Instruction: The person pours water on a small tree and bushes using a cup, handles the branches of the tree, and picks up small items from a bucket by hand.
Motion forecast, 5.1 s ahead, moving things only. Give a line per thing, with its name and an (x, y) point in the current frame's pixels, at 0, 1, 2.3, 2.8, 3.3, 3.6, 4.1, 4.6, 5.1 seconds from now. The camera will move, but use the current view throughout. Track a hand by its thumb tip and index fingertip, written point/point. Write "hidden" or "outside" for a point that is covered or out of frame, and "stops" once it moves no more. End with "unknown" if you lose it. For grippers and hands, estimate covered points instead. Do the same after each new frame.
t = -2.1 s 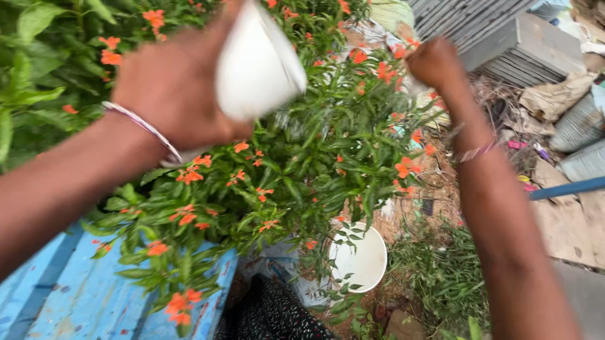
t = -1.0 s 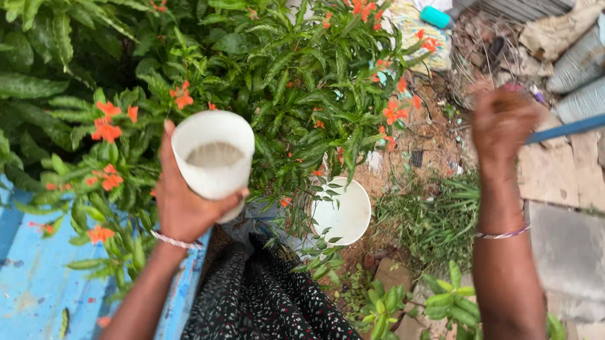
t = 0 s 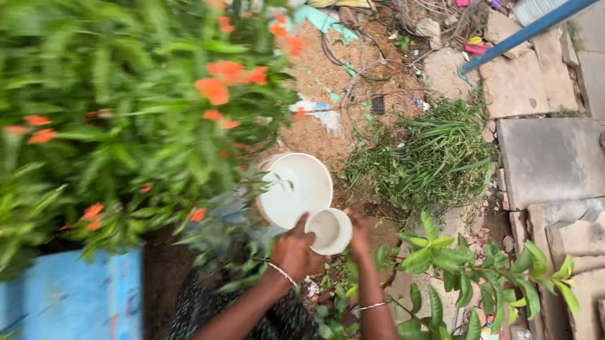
white plastic cup: (328, 231) (283, 167) stops
long leafy branch: (232, 264) (232, 264) (232, 264) (190, 306) (247, 178) (271, 167) (299, 164) (515, 164) hidden
left hand: (326, 256)/(310, 239) (257, 144)/(237, 137) (268, 210)/(254, 187) (222, 238)/(213, 225) (218, 244)/(209, 234) (223, 247)/(212, 233) (237, 244)/(231, 228) (238, 247)/(234, 234) (263, 234)/(260, 230)
right hand: (346, 211)/(340, 213) (313, 220)/(310, 223) (289, 211)/(289, 211) (248, 210)/(244, 210) (260, 196)/(263, 198) (280, 191)/(281, 195) (318, 224)/(316, 231) (490, 185)/(508, 182) (314, 184)/(310, 181)

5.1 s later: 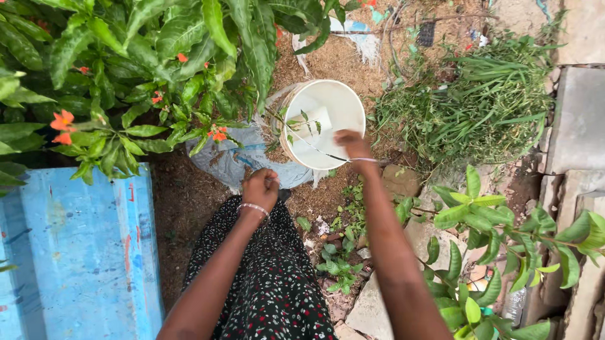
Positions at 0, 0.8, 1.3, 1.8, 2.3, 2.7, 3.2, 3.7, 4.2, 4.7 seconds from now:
thin leafy twig: (304, 123) (305, 116) (309, 108) (308, 98) hidden hidden hidden hidden hidden hidden
left hand: (276, 179)/(274, 175) (274, 165)/(274, 166) (287, 123)/(294, 123) (285, 121)/(291, 120) (269, 148)/(272, 153) (263, 157)/(263, 158) (276, 167)/(274, 163) (262, 158)/(260, 152) (263, 150)/(255, 145) (253, 145)/(247, 142)
right hand: (339, 139)/(336, 134) (293, 140)/(297, 135) (303, 126)/(302, 122) (307, 119)/(304, 116) (311, 111)/(312, 106) (273, 156)/(273, 155) (274, 155)/(272, 148) (297, 152)/(299, 147) (266, 144)/(268, 142) (259, 137)/(261, 141)

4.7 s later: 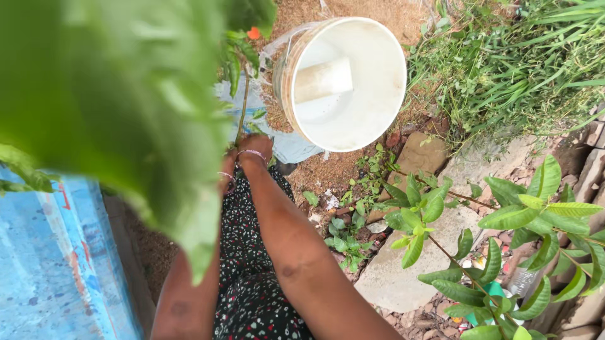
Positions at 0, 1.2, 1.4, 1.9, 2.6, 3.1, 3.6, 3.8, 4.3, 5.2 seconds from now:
thin leafy twig: hidden (249, 160) (253, 156) (249, 157) (247, 157) (253, 161) (250, 182) (249, 185) (247, 176) (246, 164)
left hand: (232, 153)/(225, 148) (223, 78)/(223, 77) (218, 58)/(214, 58) (223, 57)/(225, 57) (222, 68)/(220, 73) (248, 129)/(254, 127) (253, 146)/(255, 149) (249, 142)/(249, 159) (237, 155)/(234, 152) (228, 148)/(233, 155)
right hand: (245, 139)/(248, 142) (252, 140)/(258, 147) (256, 136)/(260, 142) (254, 137)/(259, 144) (246, 135)/(251, 139) (248, 153)/(256, 145) (255, 174)/(253, 187) (255, 174)/(256, 182) (255, 154)/(258, 164) (262, 141)/(260, 143)

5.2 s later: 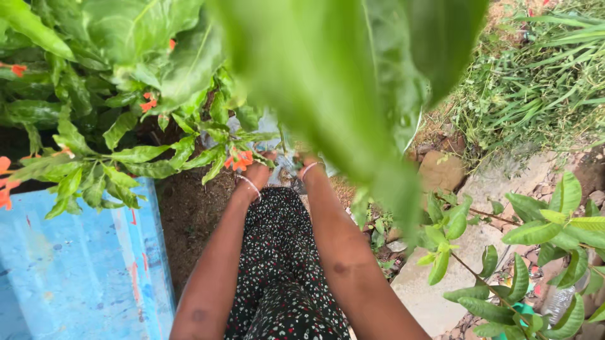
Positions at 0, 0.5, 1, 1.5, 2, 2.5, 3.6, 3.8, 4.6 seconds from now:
white plastic bucket: (371, 95) (371, 95) (371, 95) (371, 95) (371, 95) (371, 95) (385, 124) (386, 117) (392, 140)
thin leafy twig: (286, 165) (306, 181) hidden hidden hidden hidden hidden hidden hidden
left hand: (274, 153)/(276, 158) (307, 202)/(304, 207) (395, 220)/(390, 202) (335, 227)/(326, 217) (310, 210)/(274, 188) (303, 216)/(287, 200) (307, 228)/(298, 215) (305, 227)/(296, 215) (309, 231)/(300, 218)
right hand: (298, 143)/(296, 145) (315, 190)/(310, 192) (547, 133)/(525, 138) (553, 148)/(543, 154) (399, 188)/(370, 191) (478, 126)/(458, 123) (432, 126)/(433, 124) (432, 129)/(429, 126) (426, 143)/(434, 157)

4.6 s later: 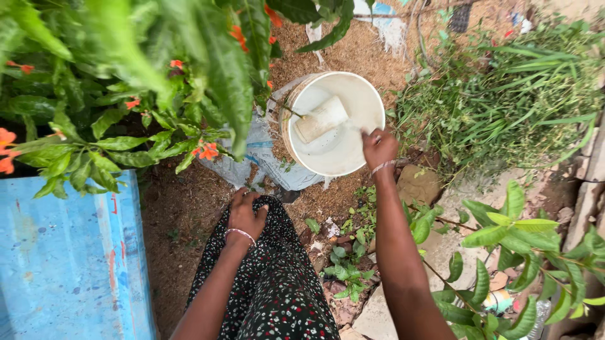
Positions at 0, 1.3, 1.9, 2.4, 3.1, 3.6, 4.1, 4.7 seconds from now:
white plastic bucket: (333, 124) outside hidden hidden hidden hidden outside hidden
left hand: (265, 208)/(258, 195) (311, 254)/(301, 252) (360, 226)/(340, 223) (412, 168)/(394, 177) (457, 72)/(430, 88) (438, 26)/(415, 43) outside outside
right hand: (365, 134)/(371, 146) (330, 248)/(325, 252) (383, 208)/(376, 221) (426, 162)/(429, 182) (490, 68)/(479, 96) (464, 33)/(461, 58) outside outside

